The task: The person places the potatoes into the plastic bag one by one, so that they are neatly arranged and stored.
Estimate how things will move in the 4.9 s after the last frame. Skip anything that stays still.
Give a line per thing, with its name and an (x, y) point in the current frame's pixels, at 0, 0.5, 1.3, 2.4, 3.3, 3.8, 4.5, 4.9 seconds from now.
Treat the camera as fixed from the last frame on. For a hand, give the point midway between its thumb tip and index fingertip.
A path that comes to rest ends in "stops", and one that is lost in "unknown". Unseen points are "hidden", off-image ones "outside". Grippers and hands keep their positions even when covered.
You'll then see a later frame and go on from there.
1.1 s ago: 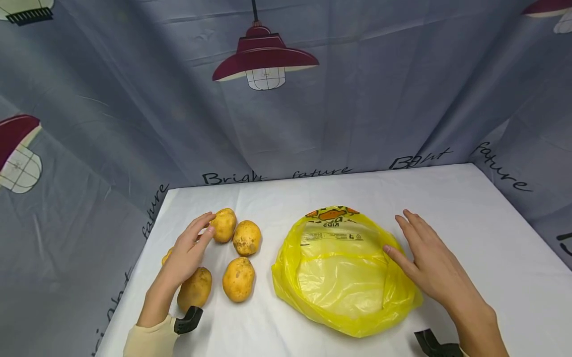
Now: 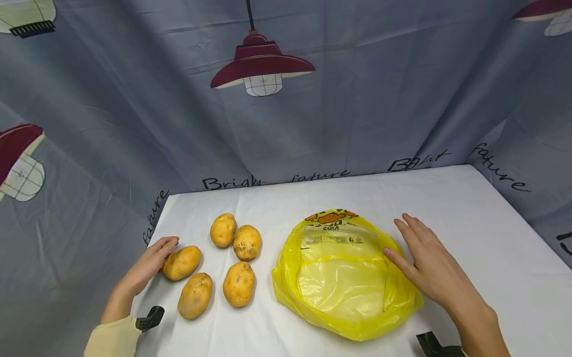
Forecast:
yellow potato: (181, 263) (183, 263) (188, 254) (265, 248) (328, 254) (324, 254) (315, 248) (312, 246)
left hand: (185, 240) (192, 248) (197, 241) (273, 235) (336, 244) (335, 246) (327, 240) (326, 239)

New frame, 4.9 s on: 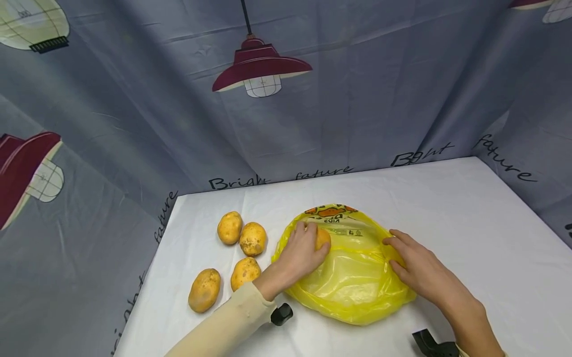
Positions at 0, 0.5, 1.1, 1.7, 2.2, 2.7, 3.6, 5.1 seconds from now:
yellow potato with a grey-brown patch: (205, 290) (205, 290) (205, 290) (195, 289) (216, 284) (216, 285) (228, 268) (333, 235)
left hand: (328, 234) (316, 234) (222, 236) (192, 265) (208, 269) (223, 267) (235, 253) (345, 224)

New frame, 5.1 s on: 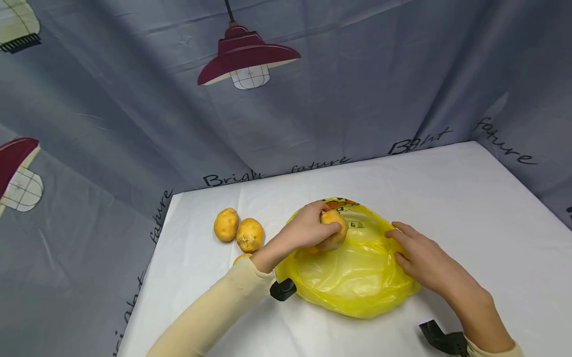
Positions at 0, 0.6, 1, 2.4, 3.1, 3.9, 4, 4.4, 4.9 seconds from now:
yellow potato with a grey-brown patch: (331, 230) (349, 229) (351, 233) (344, 233) stops
large yellow potato: (243, 262) (243, 262) (243, 262) (243, 262) (243, 262) (243, 262) (236, 277) (241, 275) (246, 266)
left hand: (342, 218) (364, 222) (367, 233) (291, 228) (238, 259) (240, 260) (244, 259) (257, 262) (264, 250)

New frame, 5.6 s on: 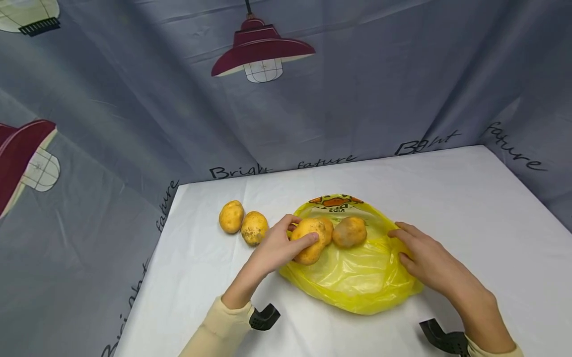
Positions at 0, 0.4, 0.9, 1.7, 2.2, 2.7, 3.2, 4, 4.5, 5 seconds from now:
large yellow potato: (308, 241) (339, 245) (372, 247) (381, 246) (383, 245) (382, 246) (381, 247) (376, 248) stops
left hand: (317, 229) (350, 233) (382, 237) (393, 245) (398, 242) (397, 244) (397, 244) (370, 242) (324, 241) (267, 238)

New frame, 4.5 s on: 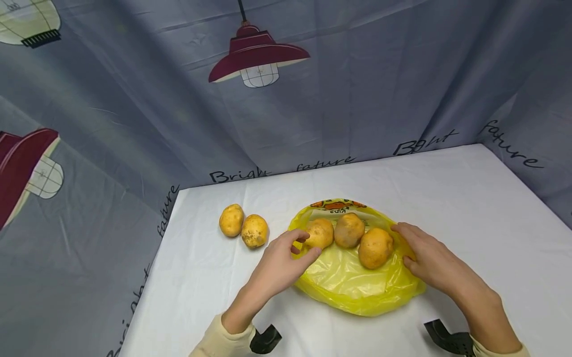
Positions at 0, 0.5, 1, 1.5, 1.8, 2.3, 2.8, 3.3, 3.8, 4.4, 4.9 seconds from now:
yellow potato: (231, 220) (231, 220) (231, 220) (231, 220) (231, 220) (231, 219) (233, 219) (233, 220) (230, 220) (238, 218) (261, 225)
left hand: (322, 242) (267, 240) (228, 235) (219, 224) (222, 217) (237, 211) (246, 210) (245, 211) (241, 211) (250, 208) (275, 217)

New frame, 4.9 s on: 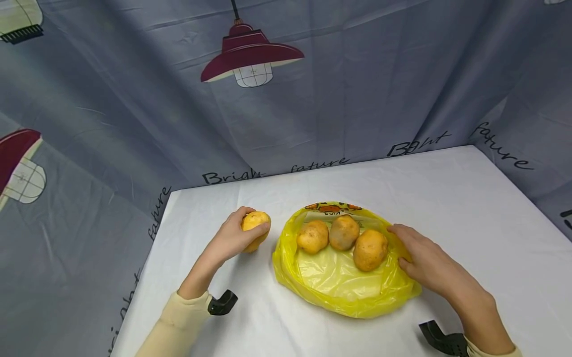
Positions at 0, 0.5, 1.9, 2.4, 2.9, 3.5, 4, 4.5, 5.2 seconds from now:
yellow potato: (256, 228) (275, 240) (320, 277) (318, 281) (318, 281) stops
left hand: (269, 220) (292, 234) (337, 278) (335, 284) (337, 283) (332, 271) (312, 254) (258, 231) (229, 221)

